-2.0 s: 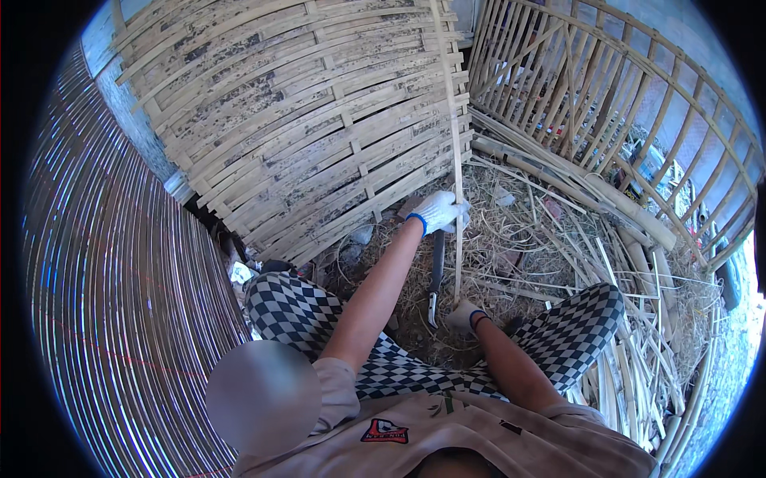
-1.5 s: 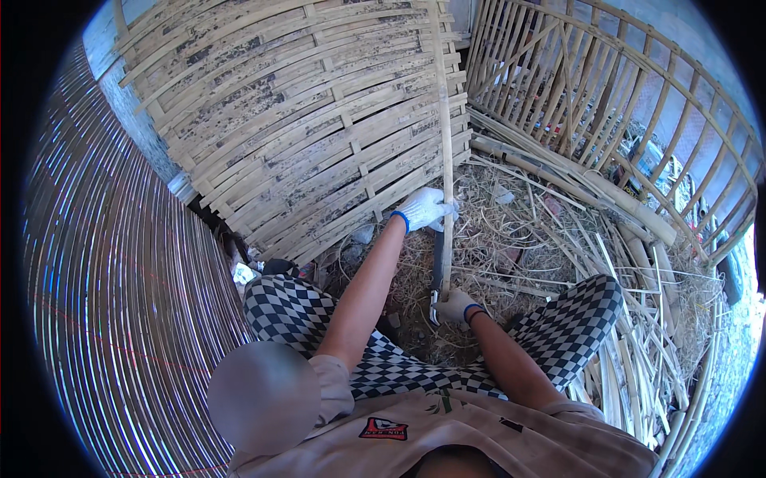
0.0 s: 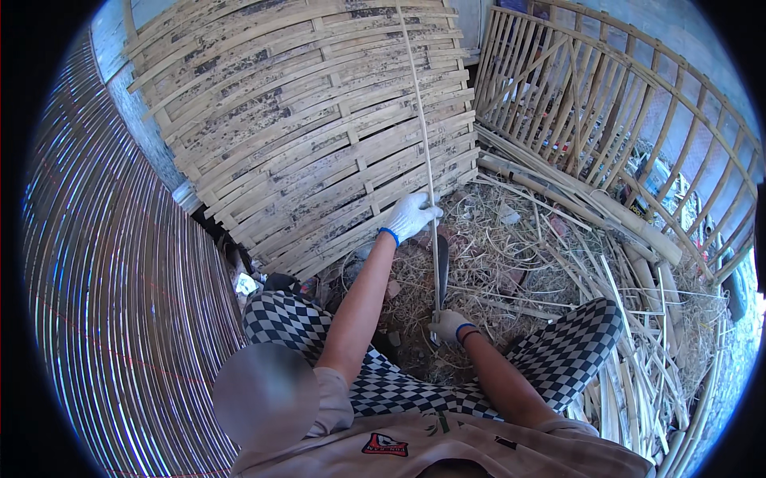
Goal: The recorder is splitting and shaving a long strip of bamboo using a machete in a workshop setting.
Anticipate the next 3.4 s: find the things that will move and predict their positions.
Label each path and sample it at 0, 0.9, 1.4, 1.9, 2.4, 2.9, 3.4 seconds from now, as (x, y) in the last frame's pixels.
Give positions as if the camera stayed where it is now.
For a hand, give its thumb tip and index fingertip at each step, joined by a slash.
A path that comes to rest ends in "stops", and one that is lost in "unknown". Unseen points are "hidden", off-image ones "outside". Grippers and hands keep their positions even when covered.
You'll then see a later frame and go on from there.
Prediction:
long bamboo strip: (427, 153) (414, 151) (424, 154) (491, 146) (565, 89) hidden hidden
right hand: (427, 326)/(436, 326) (426, 322)/(434, 322) (427, 317)/(433, 317) (459, 291)/(465, 294) (582, 191)/(590, 198) (620, 277)/(628, 284) (609, 351)/(615, 352)

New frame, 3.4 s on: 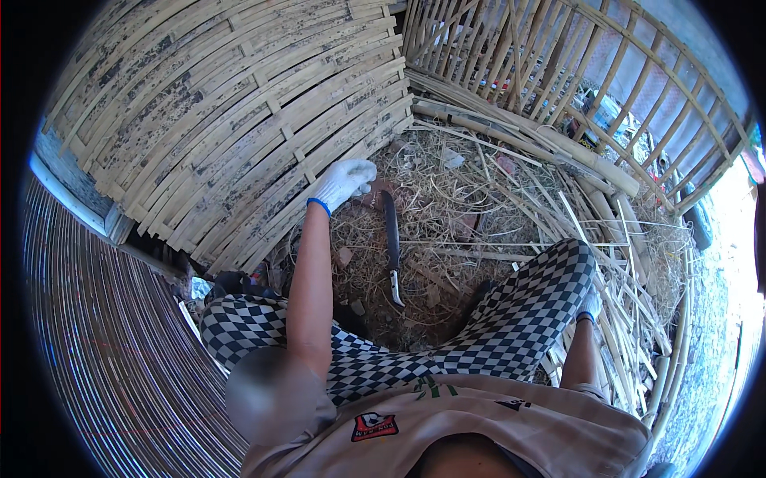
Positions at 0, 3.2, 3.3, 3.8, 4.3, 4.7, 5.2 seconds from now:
long bamboo strip: hidden (326, 104) (325, 97) (294, 72) (293, 56) (265, 52) (243, 55)
dark-bladed machete: (393, 235) (393, 235) (393, 235) (397, 237) (397, 236) (395, 237) (402, 193)
left hand: (371, 171)/(373, 169) outside outside/(295, 1) outside outside outside outside

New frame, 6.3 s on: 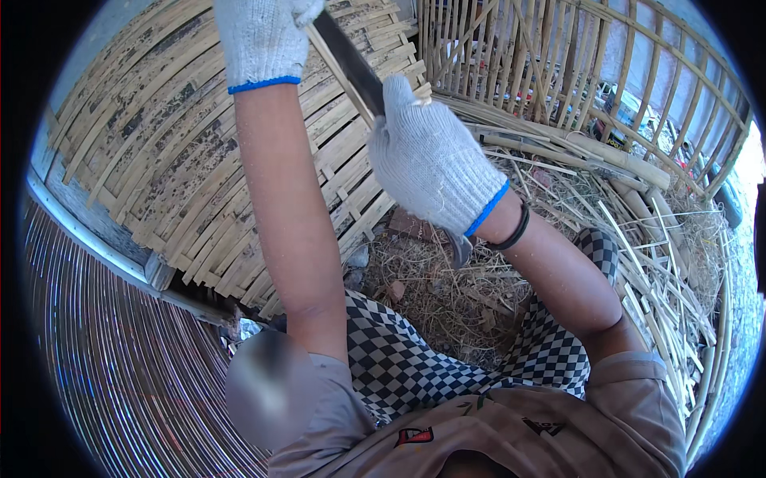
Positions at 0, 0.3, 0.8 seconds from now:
long bamboo strip: (335, 72) (345, 71) (319, 80)
dark-bladed machete: (359, 74) (381, 69) (365, 83)
right hand: (387, 123)/(401, 109) (389, 127)/(401, 105) (385, 142)/(396, 123)

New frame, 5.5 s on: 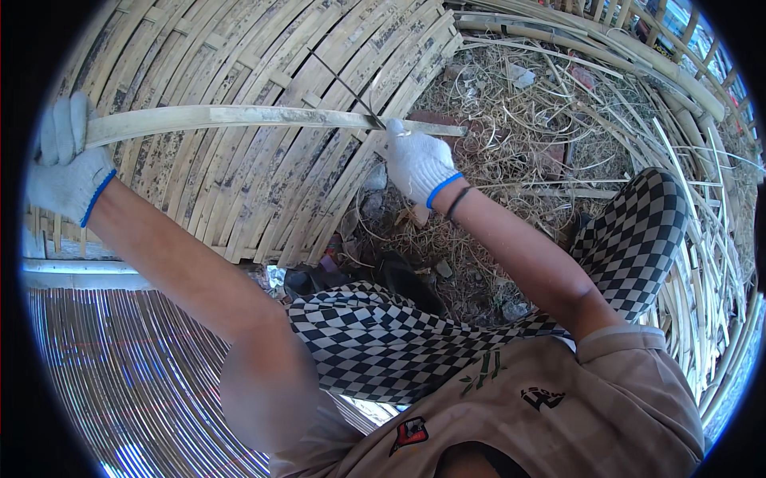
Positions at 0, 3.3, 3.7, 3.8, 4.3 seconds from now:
long bamboo strip: (227, 115) hidden (237, 103) (218, 100) (138, 146)
dark-bladed machete: (357, 98) (393, 119) (456, 148) (459, 151) (361, 73)
right hand: (393, 156)/(399, 137) (418, 152)/(423, 143) (466, 178)/(472, 178) (467, 177)/(475, 178) (413, 121)/(416, 125)

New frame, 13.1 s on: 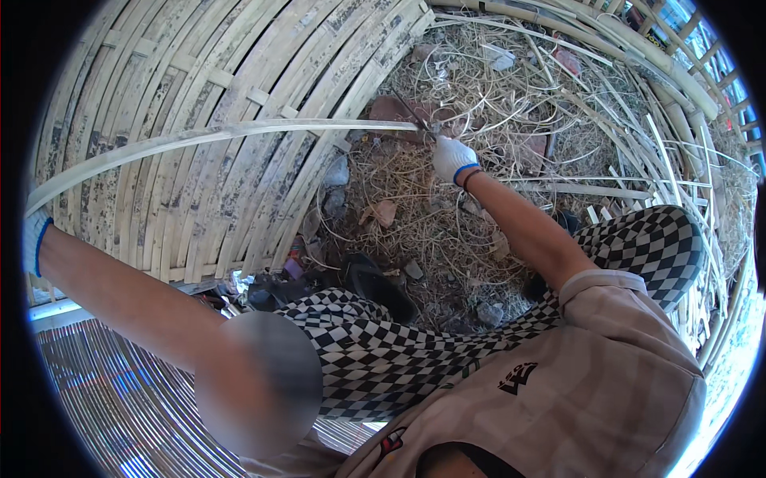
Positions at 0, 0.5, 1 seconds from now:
dark-bladed machete: (419, 121) (399, 117) (434, 135)
right hand: (435, 151)/(439, 146) (421, 154)/(430, 154) (436, 157)/(448, 159)

